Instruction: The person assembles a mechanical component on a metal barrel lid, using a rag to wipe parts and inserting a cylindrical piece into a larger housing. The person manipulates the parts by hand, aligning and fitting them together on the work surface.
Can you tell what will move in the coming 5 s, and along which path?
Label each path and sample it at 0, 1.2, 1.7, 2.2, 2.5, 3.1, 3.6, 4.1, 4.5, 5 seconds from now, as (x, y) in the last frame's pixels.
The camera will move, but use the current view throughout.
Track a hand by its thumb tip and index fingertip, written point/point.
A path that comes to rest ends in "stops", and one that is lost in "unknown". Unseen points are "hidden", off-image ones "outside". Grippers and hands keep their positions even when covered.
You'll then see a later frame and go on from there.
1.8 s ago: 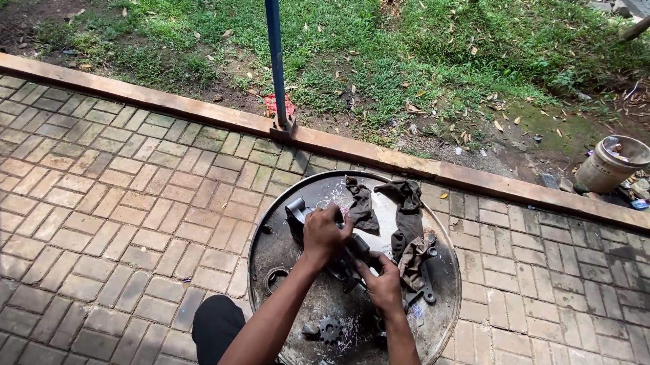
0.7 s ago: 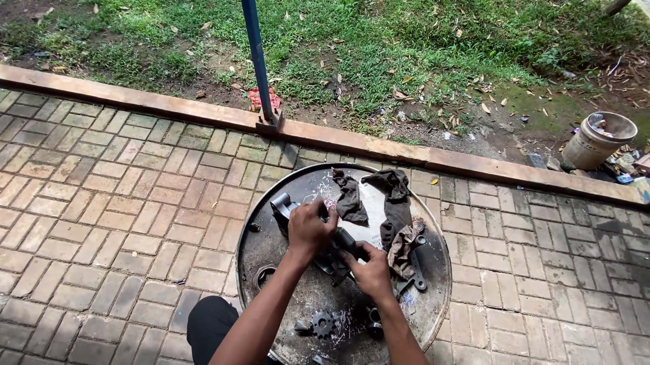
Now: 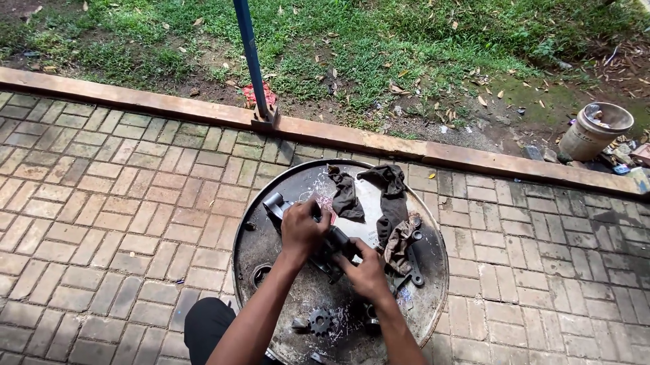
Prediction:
small dark metal piece: hidden hidden hidden hidden hidden (389, 291) (401, 286) (370, 244) (369, 247) (362, 240)
left hand: (326, 212)/(320, 218) (327, 211)/(320, 218) (328, 211)/(320, 218) (331, 214)/(319, 215) (338, 218)/(318, 216) (337, 220)/(317, 217) (337, 223)/(319, 217) (338, 233)/(325, 221) stops
right hand: (334, 260)/(339, 251) (335, 262)/(339, 240) (338, 253)/(341, 242) (356, 272)/(365, 257) (362, 302)/(377, 269) (380, 290)/(381, 282) (388, 285)/(391, 281) (370, 252)/(363, 246) (359, 248)/(363, 248) (352, 241)/(350, 241)

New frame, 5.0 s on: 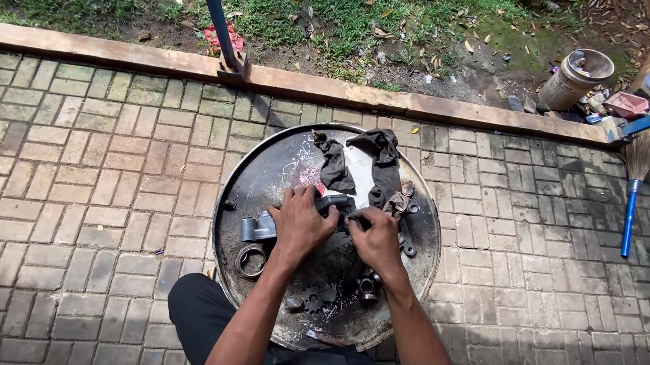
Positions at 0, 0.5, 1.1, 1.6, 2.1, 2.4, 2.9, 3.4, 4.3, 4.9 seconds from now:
right hand: (347, 223)/(345, 222) (353, 229)/(348, 226) (357, 233)/(350, 228) (355, 225)/(349, 220) (354, 224)/(347, 220) (354, 223)/(348, 218) (360, 229)/(354, 224) (357, 225)/(352, 221) (359, 255)/(348, 222) (356, 268)/(346, 234)

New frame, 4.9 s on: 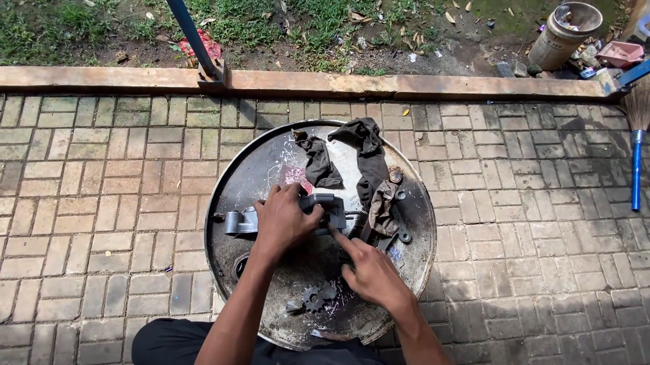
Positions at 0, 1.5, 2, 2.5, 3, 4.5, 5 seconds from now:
left hand: (314, 210)/(302, 198) (299, 205)/(304, 197) stops
right hand: (347, 266)/(332, 234) (334, 226)/(324, 222) (342, 227)/(329, 227) (343, 226)/(332, 227) (331, 220)/(321, 221) (325, 229)/(312, 228) (328, 219)/(323, 205)

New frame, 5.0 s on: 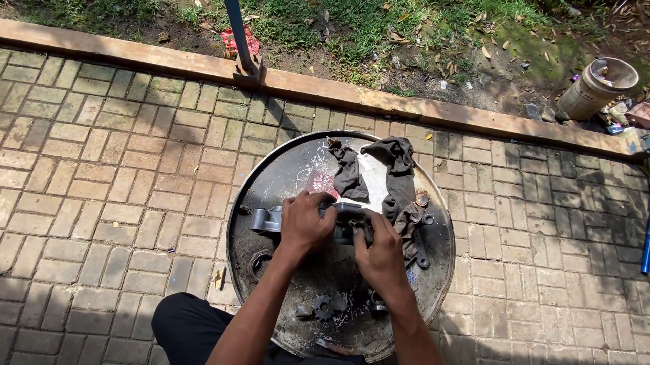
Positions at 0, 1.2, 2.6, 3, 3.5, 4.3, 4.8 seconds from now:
right hand: (358, 232)/(354, 216) (340, 223)/(342, 222) (350, 216)/(354, 219) (339, 224)/(340, 223) (333, 230)/(336, 230) (333, 230)/(335, 234) (335, 227)/(334, 236)

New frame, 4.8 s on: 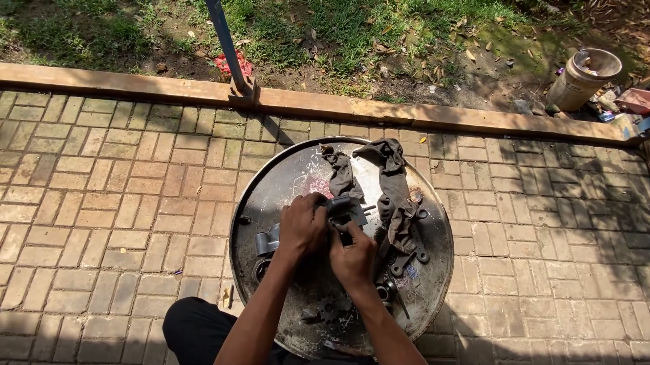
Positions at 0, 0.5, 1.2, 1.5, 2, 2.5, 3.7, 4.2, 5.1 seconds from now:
short metal pin: hidden hidden hidden hidden hidden hidden hidden (350, 290) (355, 234)
right hand: (332, 226)/(332, 234) (331, 220)/(331, 226) (329, 222)/(329, 226) (329, 222)/(330, 226) (351, 236)/(351, 234) (342, 230)/(336, 222) (350, 317)/(343, 307) (347, 302)/(350, 291) (365, 240)/(359, 239)

